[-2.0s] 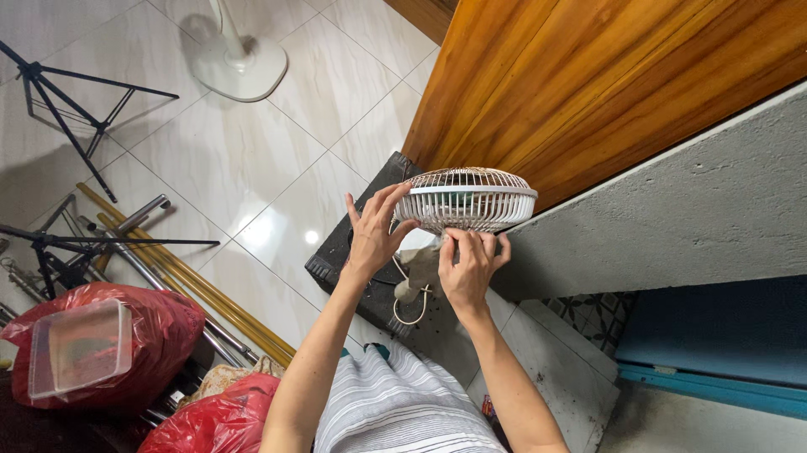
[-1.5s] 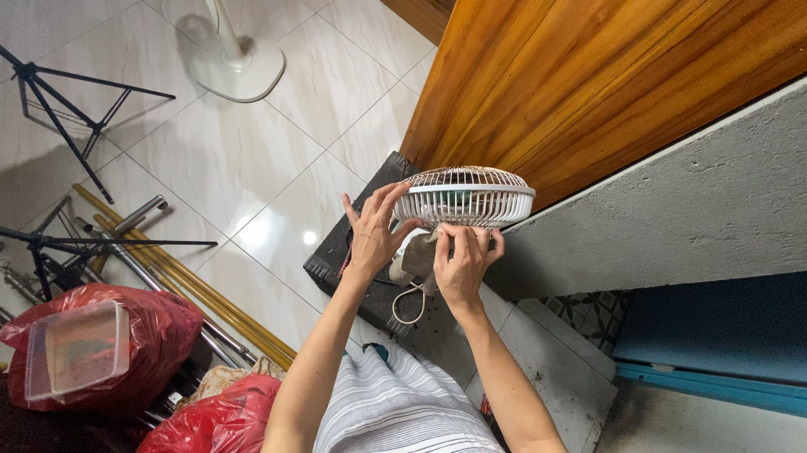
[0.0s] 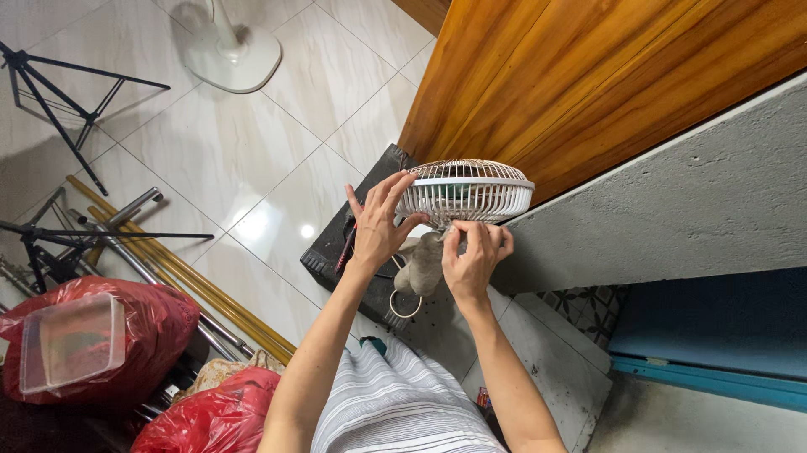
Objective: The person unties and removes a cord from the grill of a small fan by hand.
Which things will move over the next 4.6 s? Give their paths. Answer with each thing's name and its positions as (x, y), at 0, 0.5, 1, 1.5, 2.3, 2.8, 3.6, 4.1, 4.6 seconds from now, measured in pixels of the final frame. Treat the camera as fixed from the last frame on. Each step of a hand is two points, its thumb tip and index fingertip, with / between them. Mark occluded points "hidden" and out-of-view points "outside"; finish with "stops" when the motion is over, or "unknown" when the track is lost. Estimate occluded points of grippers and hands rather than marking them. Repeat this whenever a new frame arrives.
dirty gray cloth rag: (422, 263) (420, 260) (427, 262) (426, 260) (427, 259) (435, 282) (453, 273) (450, 265) (450, 261)
right hand: (453, 227)/(456, 225) (451, 226)/(453, 225) (458, 236)/(460, 234) (460, 232)/(463, 227) (460, 228)/(462, 227) (478, 262)/(476, 262) (475, 223)/(478, 220) stops

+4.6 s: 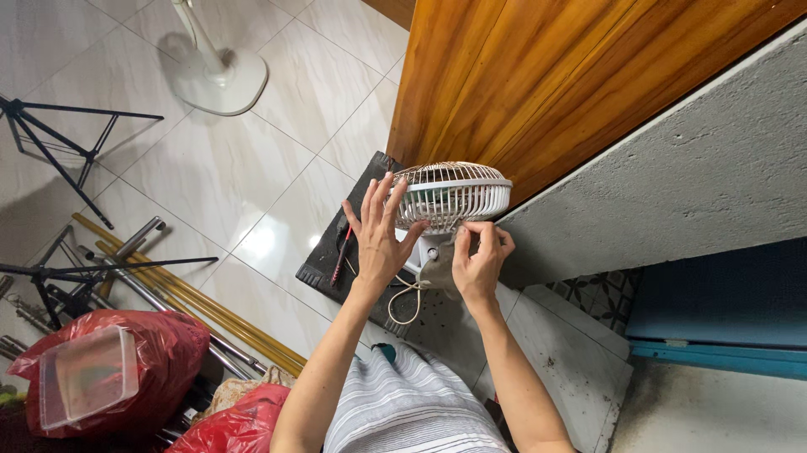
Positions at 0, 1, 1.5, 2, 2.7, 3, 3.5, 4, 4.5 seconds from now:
left hand: (427, 224)/(402, 181) (429, 223)/(409, 180) (431, 223)/(409, 179) (430, 223)/(408, 180) (435, 224)/(416, 180) stops

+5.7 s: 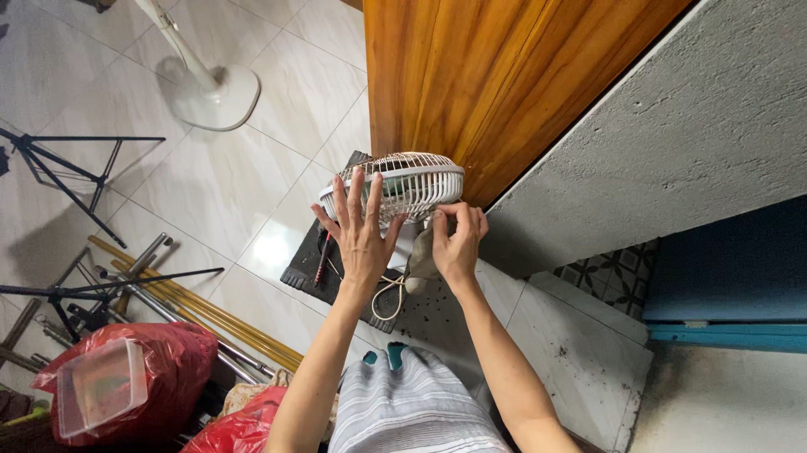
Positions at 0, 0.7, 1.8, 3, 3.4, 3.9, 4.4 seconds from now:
dirty gray cloth rag: (421, 253) (420, 258) (431, 259) (427, 253) (435, 236) (433, 238) (449, 221)
left hand: (405, 216)/(376, 178) (404, 217)/(376, 178) (404, 218)/(382, 179) (421, 268)/(406, 251) (411, 229)/(375, 185) (407, 219)/(375, 180) (404, 219)/(373, 179)
right hand: (435, 215)/(439, 215) (432, 226)/(432, 226) (440, 221)/(444, 214) (437, 246)/(446, 233) (438, 224)/(443, 216) (436, 229)/(438, 222) (449, 219)/(453, 211)

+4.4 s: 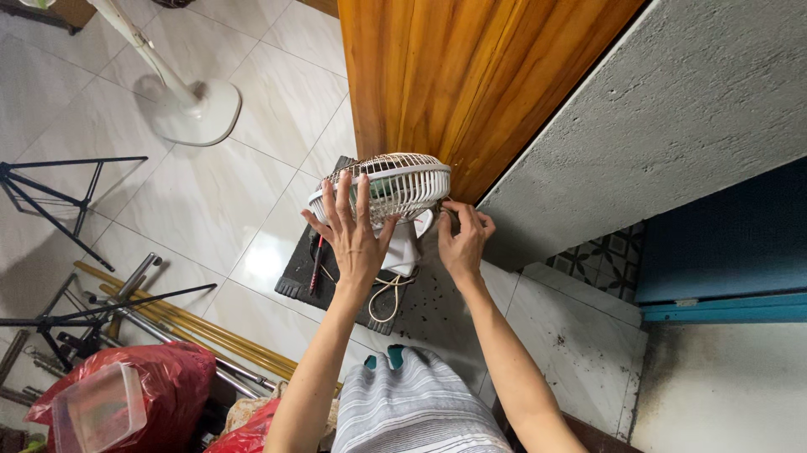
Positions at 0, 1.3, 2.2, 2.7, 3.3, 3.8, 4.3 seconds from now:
left hand: (397, 217)/(363, 180) (416, 210)/(417, 168) (413, 209)/(411, 167) (412, 213)/(410, 168) (412, 210)/(407, 166) stops
right hand: (442, 214)/(446, 206) (449, 197)/(447, 191) (453, 175)/(450, 172) (445, 191)/(442, 186) (454, 188)/(452, 183) (442, 190)/(440, 186) (438, 179)/(442, 175)

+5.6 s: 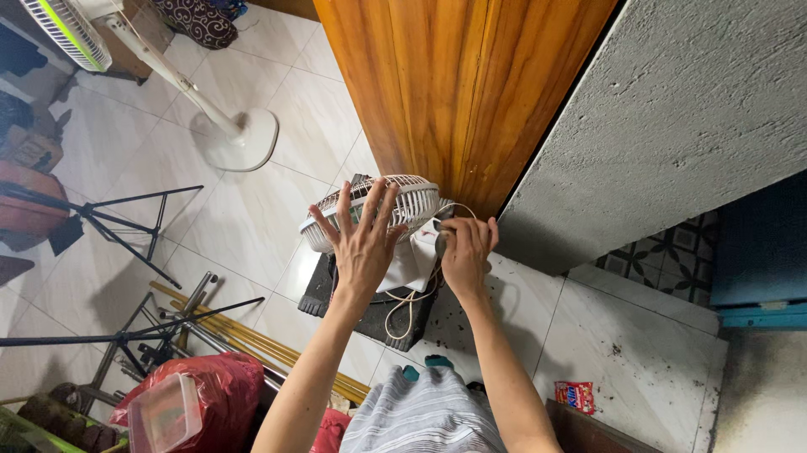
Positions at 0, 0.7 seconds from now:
dirty gray cloth rag: (441, 244) (441, 215)
right hand: (445, 228)/(442, 225) (441, 197)/(441, 191)

